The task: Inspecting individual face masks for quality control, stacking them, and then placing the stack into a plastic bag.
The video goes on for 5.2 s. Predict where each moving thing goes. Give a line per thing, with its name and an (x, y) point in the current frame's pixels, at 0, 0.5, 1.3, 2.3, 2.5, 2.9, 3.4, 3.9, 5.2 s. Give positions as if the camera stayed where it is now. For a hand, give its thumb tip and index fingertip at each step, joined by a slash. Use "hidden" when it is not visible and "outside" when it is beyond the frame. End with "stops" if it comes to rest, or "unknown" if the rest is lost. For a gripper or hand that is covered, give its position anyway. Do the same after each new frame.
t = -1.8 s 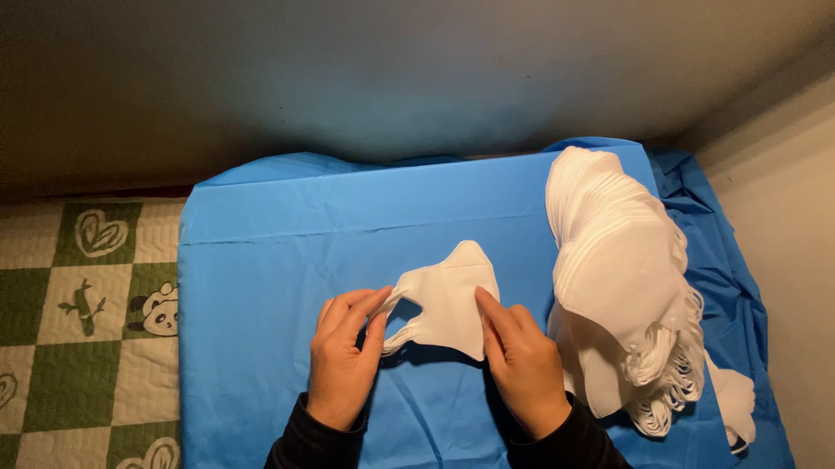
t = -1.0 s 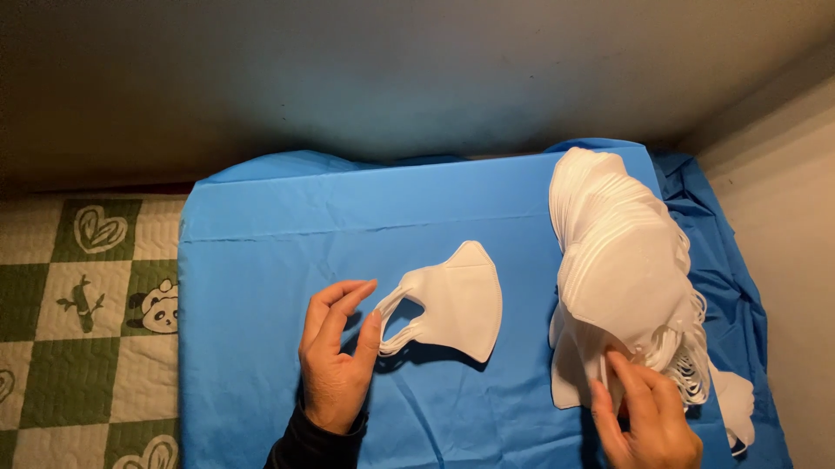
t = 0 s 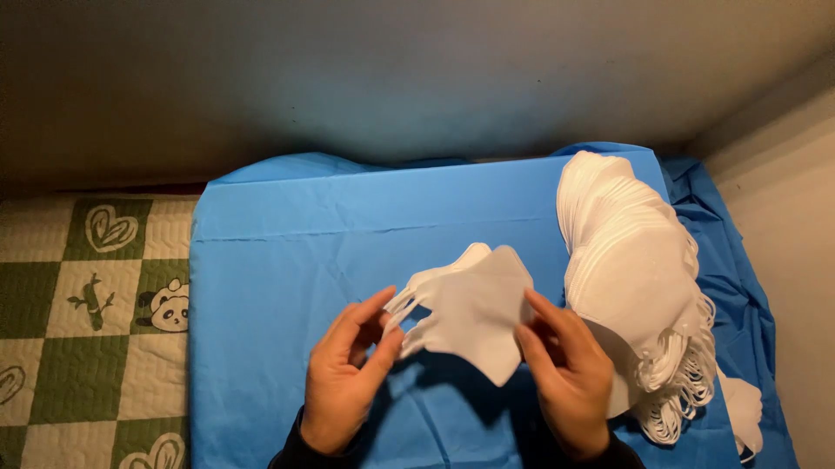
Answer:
white folded face mask: (479, 313) (466, 300) (462, 301) (465, 302) (465, 302) (465, 302) hidden hidden hidden
white folded face mask: hidden hidden hidden (631, 372) (644, 389) (510, 416) (461, 300) (459, 299) (473, 301)
left hand: (401, 338)/(394, 293) (389, 320)/(381, 284) (397, 324)/(387, 282) (397, 324)/(390, 288) (406, 333)/(398, 293) (455, 455)/(473, 354) (384, 323)/(381, 293) (387, 320)/(387, 291) (396, 317)/(397, 289)
right hand: (520, 332)/(530, 297) (506, 308)/(507, 282) (503, 322)/(505, 290) (643, 408)/(642, 354) (661, 431)/(642, 379) (567, 418)/(579, 404) (511, 309)/(507, 280) (502, 309)/(495, 281) (584, 377)/(615, 349)

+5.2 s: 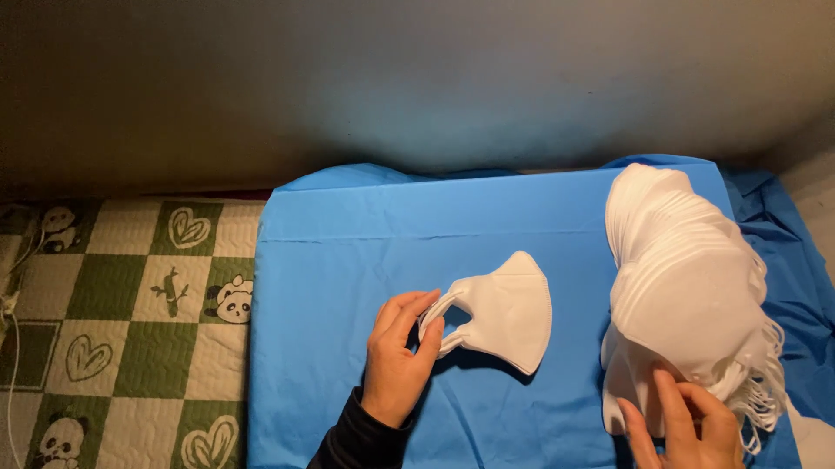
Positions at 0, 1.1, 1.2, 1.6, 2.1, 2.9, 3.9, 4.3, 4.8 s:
white folded face mask: (646, 391) hidden hidden (514, 311) (503, 309) (507, 308) (507, 308) (507, 308) hidden
white folded face mask: (690, 310) (690, 310) (690, 310) (690, 310) (690, 310) (690, 310) (774, 386) (534, 317) (507, 308)
left hand: (436, 321)/(438, 294) (468, 415)/(480, 321) (471, 441)/(495, 338) (431, 330)/(431, 298) (427, 322)/(428, 294) (430, 324)/(429, 293) (439, 364)/(436, 305) (442, 356)/(433, 298) (424, 316)/(424, 292)

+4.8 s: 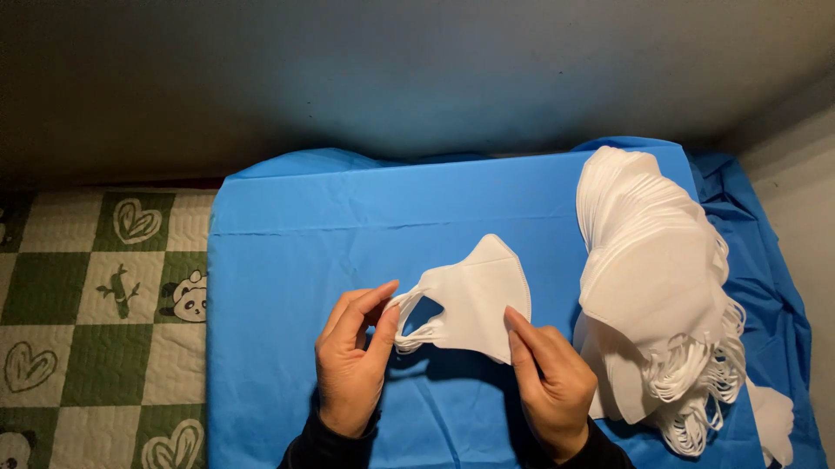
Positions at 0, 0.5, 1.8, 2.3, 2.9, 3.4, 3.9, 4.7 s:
white folded face mask: (651, 284) (651, 284) (647, 282) (569, 385) (488, 293) (483, 297) stops
left hand: (394, 311)/(394, 286) (403, 310)/(398, 284) (406, 317)/(400, 282) (424, 431)/(416, 299) (406, 323)/(399, 289) stops
right hand: (513, 335)/(512, 311) (514, 332)/(513, 308) (603, 322)/(624, 267) (646, 443)/(643, 389) (525, 334)/(528, 308) (516, 340)/(518, 314) (529, 348)/(525, 322) (608, 310)/(629, 259)

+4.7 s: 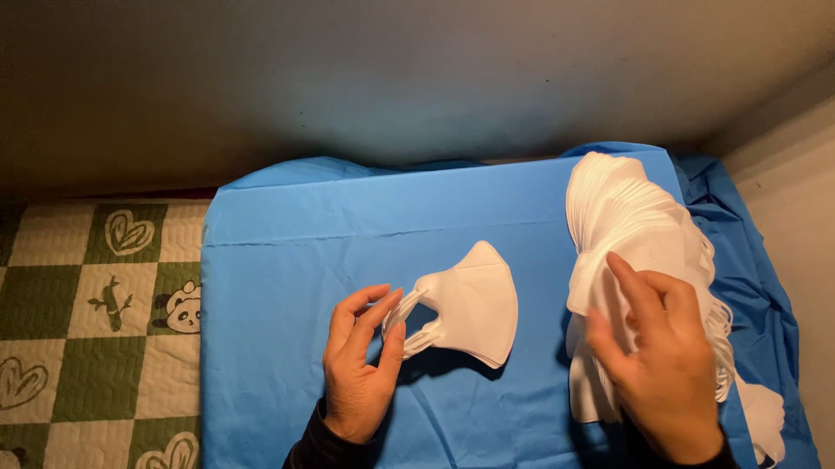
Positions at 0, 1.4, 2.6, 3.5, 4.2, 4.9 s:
white folded face mask: (631, 271) (484, 300) (476, 305) (476, 305) (476, 305) hidden
white folded face mask: hidden (635, 281) (635, 281) (633, 269) (556, 404) (476, 303)
left hand: (396, 326)/(397, 296) (395, 340)/(389, 301) (405, 331)/(397, 293) (411, 336)/(410, 307) (416, 444)/(410, 301) (396, 333)/(391, 302)
right hand: (596, 311)/(615, 261) (515, 354)/(511, 320) (567, 341)/(584, 310) (592, 319)/(587, 267) (655, 440)/(647, 392) (511, 337)/(509, 306)

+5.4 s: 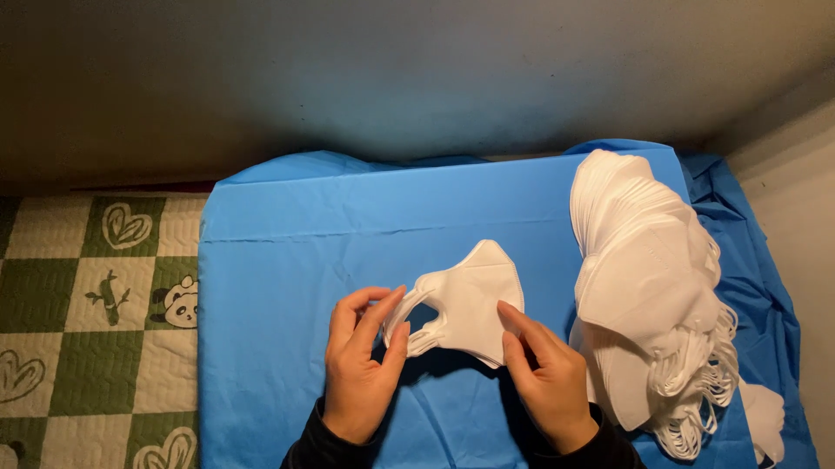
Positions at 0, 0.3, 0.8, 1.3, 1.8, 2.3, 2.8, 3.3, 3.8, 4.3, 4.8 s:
white folded face mask: (639, 279) (639, 279) (639, 279) (637, 279) (637, 284) (649, 296) (646, 301) (647, 306) (641, 304) (655, 297) (512, 348)
left hand: (400, 324)/(400, 292) (396, 321)/(407, 292) (407, 324)/(411, 293) (408, 324)/(411, 293) (409, 327)/(410, 293) (406, 328)/(403, 291) (404, 328)/(401, 289) (405, 328)/(400, 289) (408, 329)/(403, 289) (404, 327)/(398, 286) (403, 409)/(411, 298)
right hand: (511, 337)/(505, 308) (509, 350)/(511, 314) (570, 291)/(609, 238) (593, 292)/(602, 249) (601, 298)/(604, 255) (597, 301)/(605, 252) (595, 309)/(597, 256) (607, 315)/(595, 267) (605, 340)/(601, 265) (688, 309)/(657, 285) (565, 402)/(574, 356)

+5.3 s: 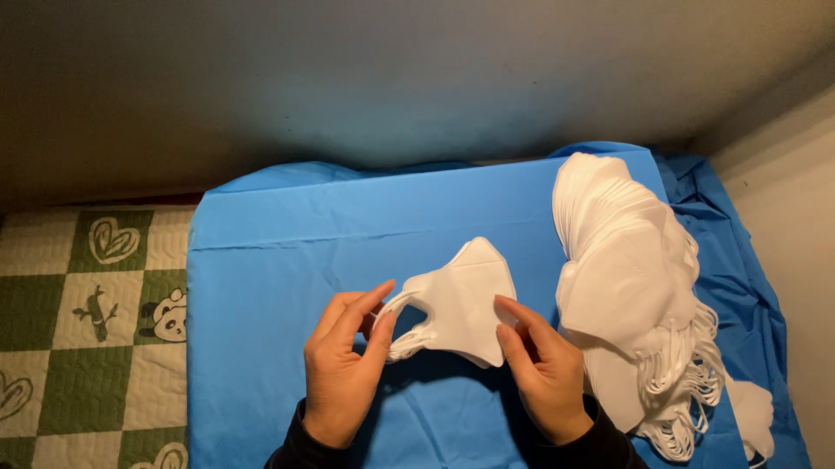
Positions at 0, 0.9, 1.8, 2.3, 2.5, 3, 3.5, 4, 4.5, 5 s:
white folded face mask: (622, 283) (622, 283) (620, 287) (547, 376) (479, 311) (469, 306) stops
left hand: (391, 315)/(390, 286) (397, 319)/(394, 288) (374, 317)/(395, 290) (362, 403)/(393, 286) (406, 369)/(391, 295) (390, 341)/(381, 295) (390, 331)/(387, 297) (391, 330)/(396, 295) (398, 330)/(391, 287) (398, 330)/(392, 286)
right hand: (504, 332)/(503, 303) (556, 331)/(580, 295) (605, 304)/(593, 267) (627, 444)/(630, 383) (526, 356)/(531, 316) (503, 345)/(496, 316) (501, 346)/(492, 318) (499, 347)/(488, 325) (558, 305)/(595, 247) (569, 311)/(578, 251)

